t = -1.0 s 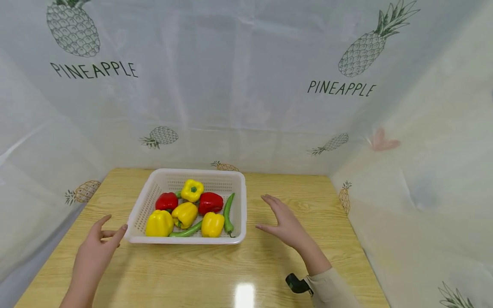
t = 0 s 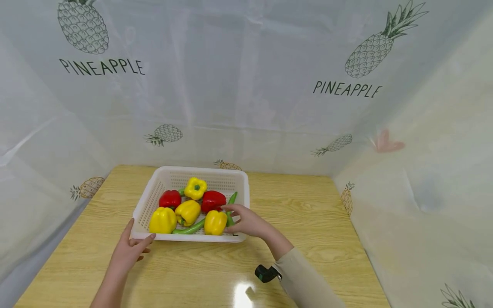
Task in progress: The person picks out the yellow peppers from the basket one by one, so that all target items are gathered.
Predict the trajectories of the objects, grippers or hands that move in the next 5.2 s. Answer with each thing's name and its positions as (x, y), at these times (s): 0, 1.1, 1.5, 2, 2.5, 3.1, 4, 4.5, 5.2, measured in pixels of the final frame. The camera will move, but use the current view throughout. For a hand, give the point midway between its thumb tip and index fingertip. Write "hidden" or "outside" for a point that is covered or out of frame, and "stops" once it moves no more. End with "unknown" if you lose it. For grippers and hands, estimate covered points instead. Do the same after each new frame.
yellow bell pepper: (216, 222) (216, 221) (219, 220) (222, 219) (223, 217) (234, 214) (248, 205) (269, 204) (279, 204)
white plastic basket: (194, 204) (195, 202) (199, 201) (204, 201) stops
left hand: (138, 230) (142, 226) (146, 224) (150, 223) stops
right hand: (221, 222) (214, 222) (220, 221) (224, 222) (223, 221) (233, 215) (257, 200) (276, 198) (281, 204)

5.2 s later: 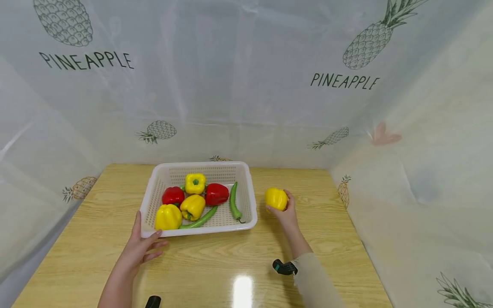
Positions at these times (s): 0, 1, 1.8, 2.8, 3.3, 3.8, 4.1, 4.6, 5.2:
yellow bell pepper: (277, 199) (267, 203) stops
right hand: (278, 200) (268, 205) (271, 201) (236, 189) (209, 199) (186, 207) (177, 209) (165, 213) (162, 214)

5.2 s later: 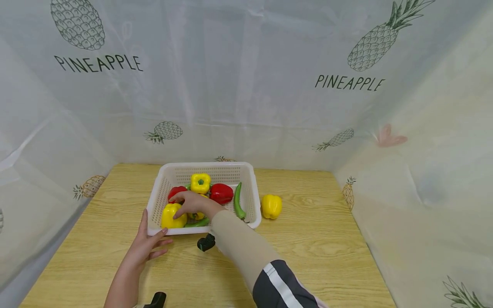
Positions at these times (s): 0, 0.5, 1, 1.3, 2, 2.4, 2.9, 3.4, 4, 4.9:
yellow bell pepper: (174, 216) (174, 216) (174, 215) (175, 213) (184, 200) (195, 196) (219, 191) (239, 190) (264, 192) (291, 199)
right hand: (168, 212) (169, 212) (170, 210) (172, 207) (186, 196) (199, 194) (226, 191) (246, 193) (271, 198) (299, 206)

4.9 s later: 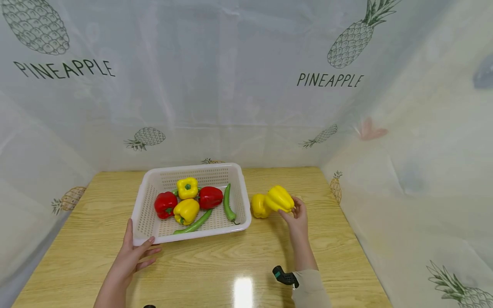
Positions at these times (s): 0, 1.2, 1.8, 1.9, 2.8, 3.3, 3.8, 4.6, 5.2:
yellow bell pepper: (280, 199) (286, 204) (284, 209) stops
right hand: (288, 206) (292, 209) (290, 213) (290, 214) (287, 215) (286, 210) (263, 198) (218, 199) (197, 207)

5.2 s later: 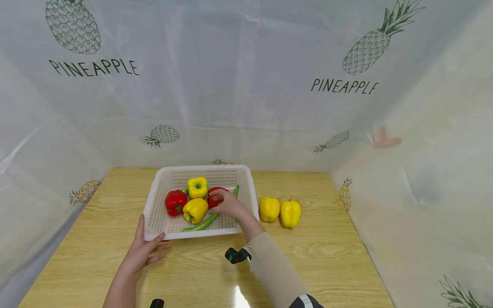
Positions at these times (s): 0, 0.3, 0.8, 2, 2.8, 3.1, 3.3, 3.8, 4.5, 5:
yellow bell pepper: (196, 210) (196, 210) (195, 211) (195, 211) (201, 206) (207, 205) (211, 204) (224, 200) (244, 200) (264, 200)
right hand: (207, 205) (201, 209) (193, 213) (194, 213) (199, 203) (205, 199) (209, 198) (226, 194) (246, 196) (262, 201)

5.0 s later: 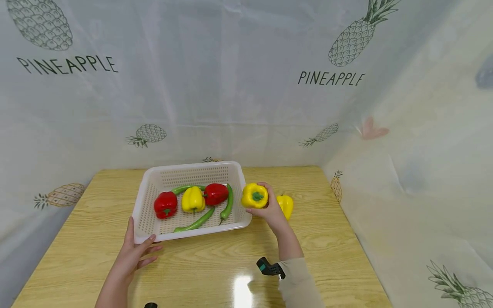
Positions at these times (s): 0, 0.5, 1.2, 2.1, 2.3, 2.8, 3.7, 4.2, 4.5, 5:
yellow bell pepper: (255, 197) (273, 203) (296, 206) (306, 212) (306, 215) stops
right hand: (253, 198) (273, 202) (301, 201) (316, 207) (314, 209) (311, 209) (310, 211) (309, 211) (310, 210) (310, 204)

